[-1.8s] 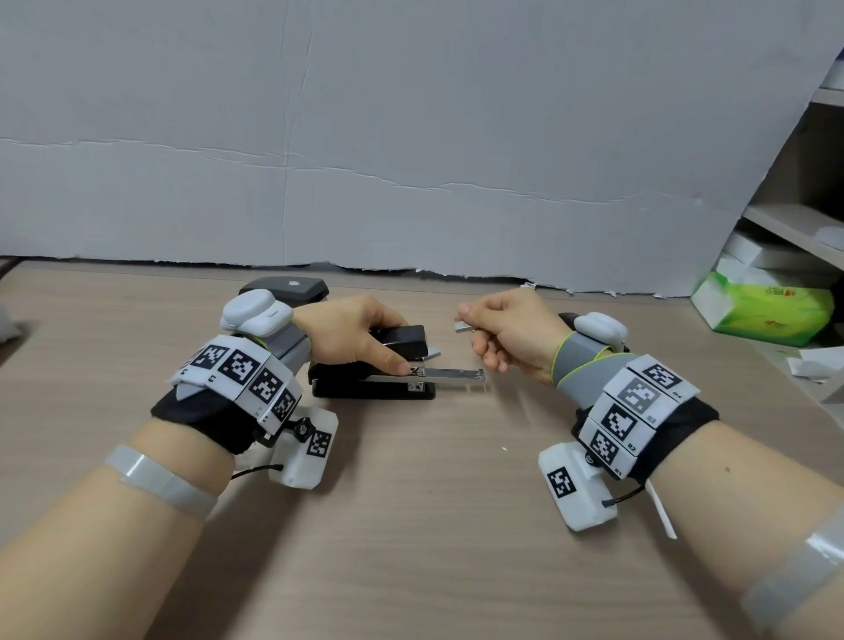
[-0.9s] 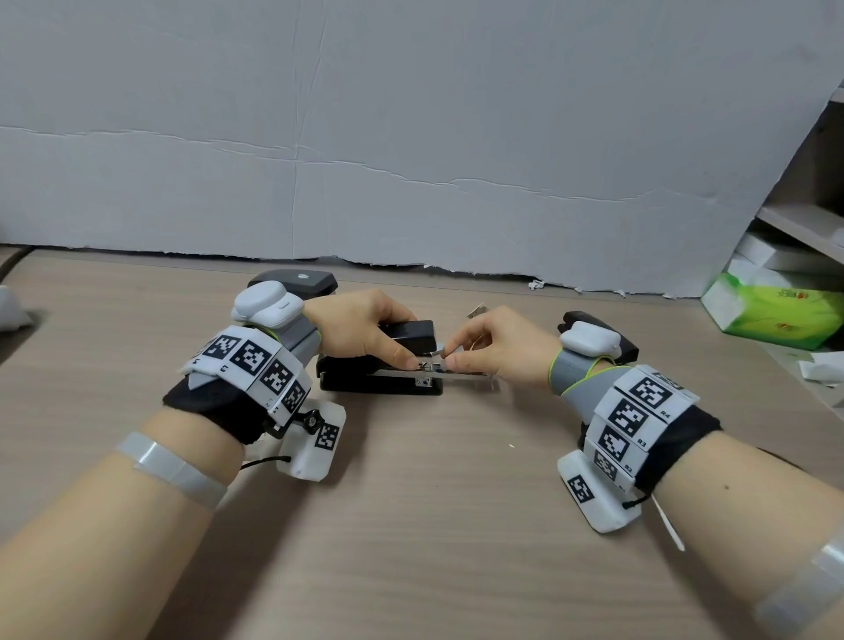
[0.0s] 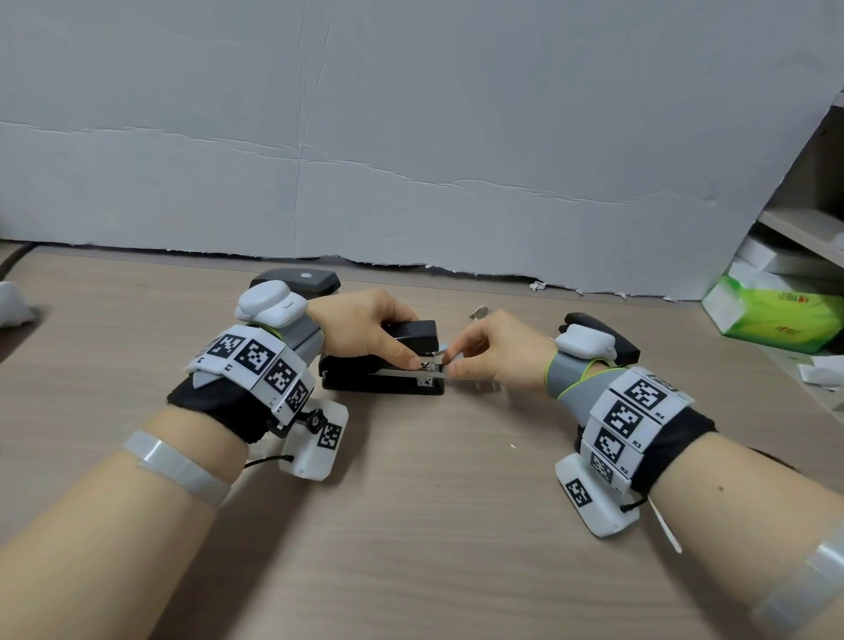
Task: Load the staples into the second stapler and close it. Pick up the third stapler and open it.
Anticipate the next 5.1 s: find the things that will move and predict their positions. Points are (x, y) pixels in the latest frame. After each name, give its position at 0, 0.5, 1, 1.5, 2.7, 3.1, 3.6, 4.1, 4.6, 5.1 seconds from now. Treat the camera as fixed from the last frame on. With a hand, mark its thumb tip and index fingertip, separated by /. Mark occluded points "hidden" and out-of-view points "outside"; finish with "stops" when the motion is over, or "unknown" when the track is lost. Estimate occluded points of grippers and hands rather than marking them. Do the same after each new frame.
large black stapler: (389, 360) (389, 360) (391, 360) (401, 358) (399, 352) (401, 360) (561, 365) (576, 358) stops
silver staple strip: (450, 358) (452, 365) (469, 373) (452, 370) hidden hidden hidden hidden hidden hidden
silver staple strip: (442, 350) (442, 350) (442, 350) (442, 350) (442, 350) (442, 350) (442, 350) (455, 350) (494, 333) (439, 340)
left hand: (424, 362)/(418, 353) (423, 362)/(415, 354) (421, 362)/(414, 353) (426, 360)/(418, 353) (411, 372)/(414, 334) (379, 383)/(368, 364) (424, 351)/(417, 329) (437, 348)/(435, 347) (467, 334)/(470, 331) (421, 314)/(418, 286)
right hand: (445, 369)/(445, 366) (445, 362)/(461, 369) (481, 375)/(491, 374) (457, 336)/(468, 376) (427, 315)/(430, 336) (389, 359)/(395, 346) (544, 347)/(562, 351) (550, 345)/(569, 350) (494, 331)/(489, 322) (447, 341)/(449, 343)

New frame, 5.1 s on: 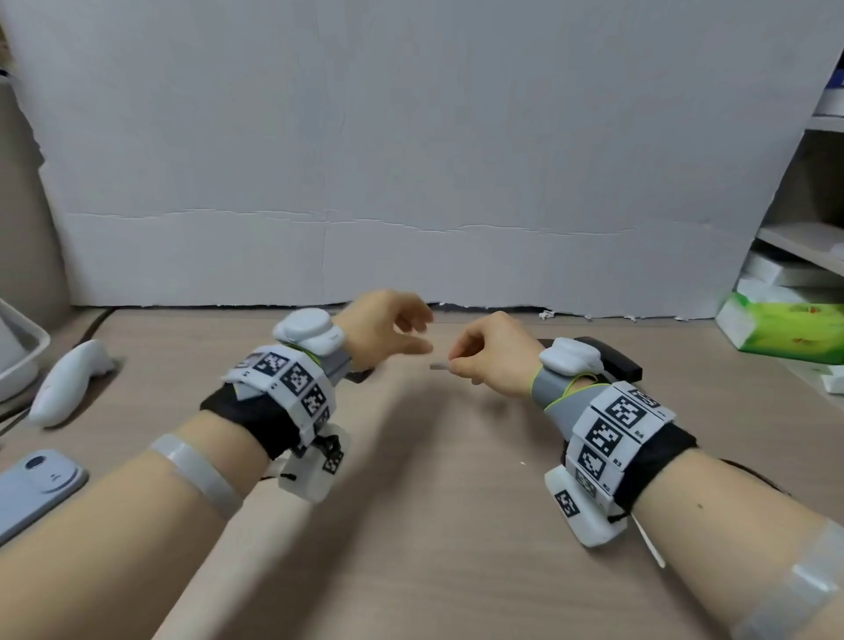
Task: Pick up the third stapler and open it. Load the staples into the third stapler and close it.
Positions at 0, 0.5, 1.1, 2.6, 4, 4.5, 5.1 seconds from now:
gray-topped stapler: (356, 373) (337, 347) (447, 399) (422, 393) stops
silver staple strip: (440, 366) (431, 382) (482, 401) (479, 403) hidden hidden hidden
left hand: (427, 345)/(425, 321) (344, 355)/(344, 324) (460, 399)/(463, 368) (359, 300)/(341, 303) (358, 309)/(364, 316) stops
right hand: (453, 368)/(453, 370) (440, 377)/(437, 377) (494, 406)/(485, 396) (505, 408)/(504, 408) (447, 395)/(458, 388) (434, 396)/(453, 396) (433, 396)/(449, 393)

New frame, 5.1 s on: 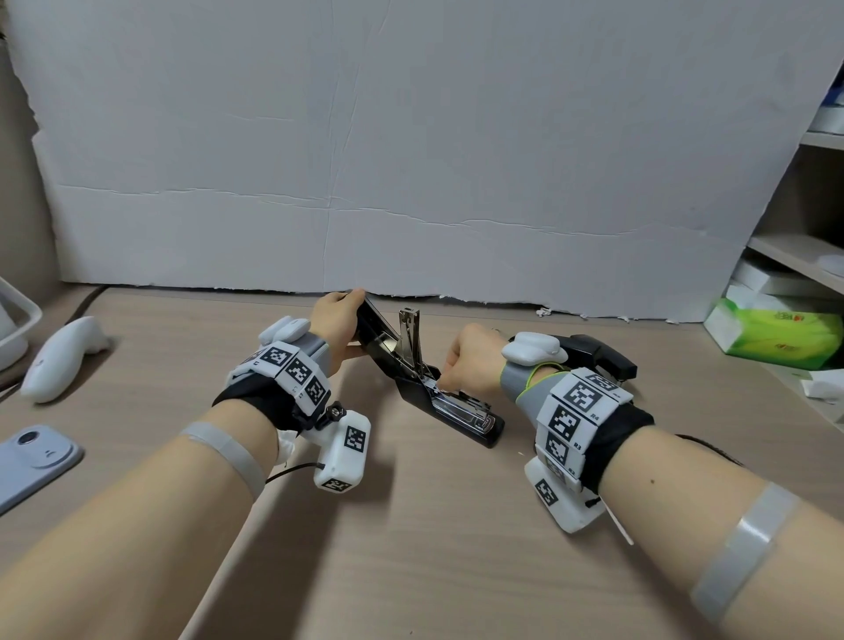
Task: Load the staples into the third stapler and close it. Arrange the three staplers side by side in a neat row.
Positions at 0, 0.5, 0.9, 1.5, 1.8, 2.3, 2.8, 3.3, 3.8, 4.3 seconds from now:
large black stapler: (570, 354) (570, 354) (570, 354) (570, 354) (570, 354) (570, 354) (570, 354) (570, 354) (570, 376) (521, 381)
gray-topped stapler: (425, 383) (426, 383) (425, 383) (425, 382) (424, 383) (422, 381) (462, 396) (465, 406) (442, 405) (432, 394)
silver staple strip: hidden hidden hidden (442, 390) (453, 397) (466, 404) hidden hidden hidden hidden
left hand: (363, 296)/(369, 304) (364, 296)/(370, 305) (365, 296)/(370, 304) (363, 296)/(369, 306) (360, 296)/(367, 304) (359, 282)/(375, 293) (501, 343)/(490, 349) (490, 398)/(493, 387) (468, 353)/(431, 359) (446, 352)/(434, 362)
right hand: (437, 384)/(451, 382) (443, 387)/(454, 383) (445, 387)/(455, 384) (435, 390)/(466, 392) (471, 399)/(474, 393) (477, 448)/(496, 421) (479, 445)/(503, 426) (486, 446)/(502, 431) (548, 359)/(574, 366) (505, 359)/(523, 364)

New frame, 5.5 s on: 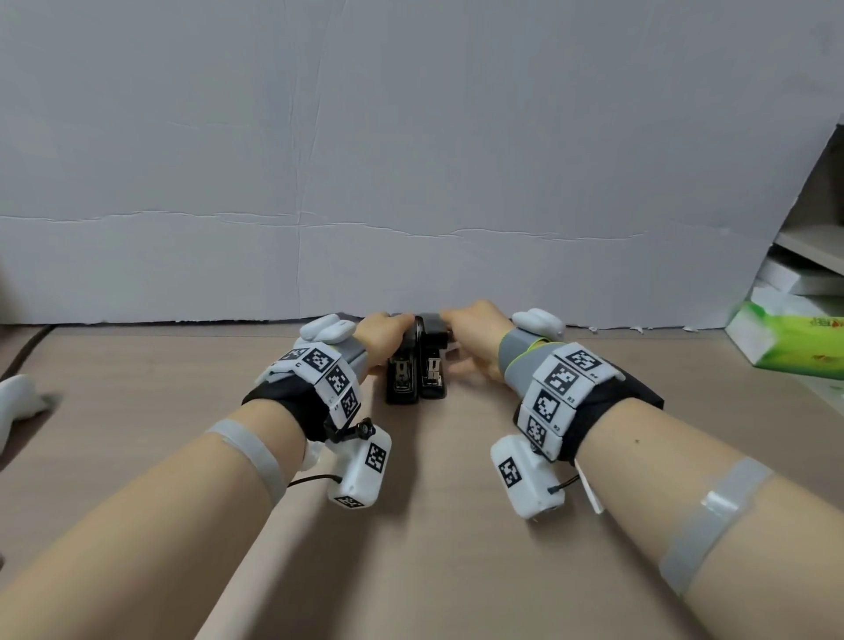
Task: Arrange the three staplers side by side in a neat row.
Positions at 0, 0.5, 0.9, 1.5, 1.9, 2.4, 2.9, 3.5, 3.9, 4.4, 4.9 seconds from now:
small black stapler: (642, 392) (635, 407) (646, 401) (533, 378) (478, 362) (456, 360) (464, 364) stops
red and white staple box: hidden (545, 390) (545, 392) (486, 452) (486, 452) (486, 452) (486, 452) (481, 440) (492, 421) (480, 394) (480, 386)
left hand: (413, 314)/(409, 331) (532, 375)/(541, 355) (531, 393)/(536, 378) (480, 402)/(458, 397) (393, 317)/(391, 348) (401, 318)/(412, 342) (369, 320)/(377, 327) (446, 474)/(434, 432) (481, 429)/(471, 427) (443, 388)/(458, 397) (452, 374)/(470, 388)
right hand: (446, 322)/(442, 333) (582, 369)/(599, 371) (616, 387)/(638, 390) (530, 350)/(542, 358) (475, 344)/(486, 341) (461, 346)/(461, 351) (492, 406)/(509, 400) (507, 469)/(497, 440) (512, 453)/(503, 424) (489, 424)/(485, 394) (483, 416)/(476, 383)

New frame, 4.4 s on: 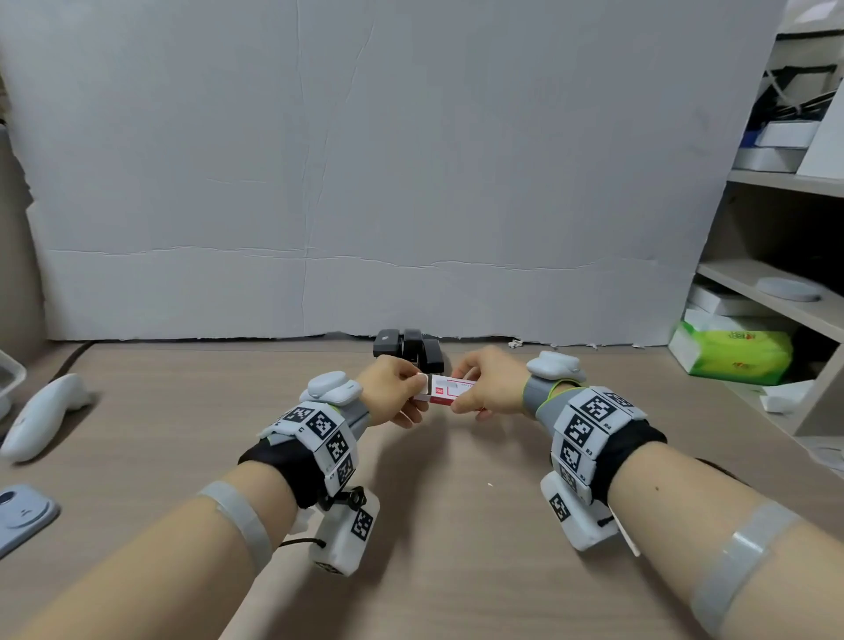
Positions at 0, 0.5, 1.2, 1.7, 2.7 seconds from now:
red and white staple box: (450, 389) (449, 381) (444, 365) (464, 379) (458, 375)
left hand: (417, 379)/(430, 388) (424, 367)/(439, 380) (433, 385)/(443, 390) (427, 390)/(421, 407) (381, 374)/(375, 372)
right hand: (454, 408)/(452, 386) (448, 400)/(443, 376) (441, 399)/(447, 341) (464, 401)/(477, 365) (464, 389)/(463, 359)

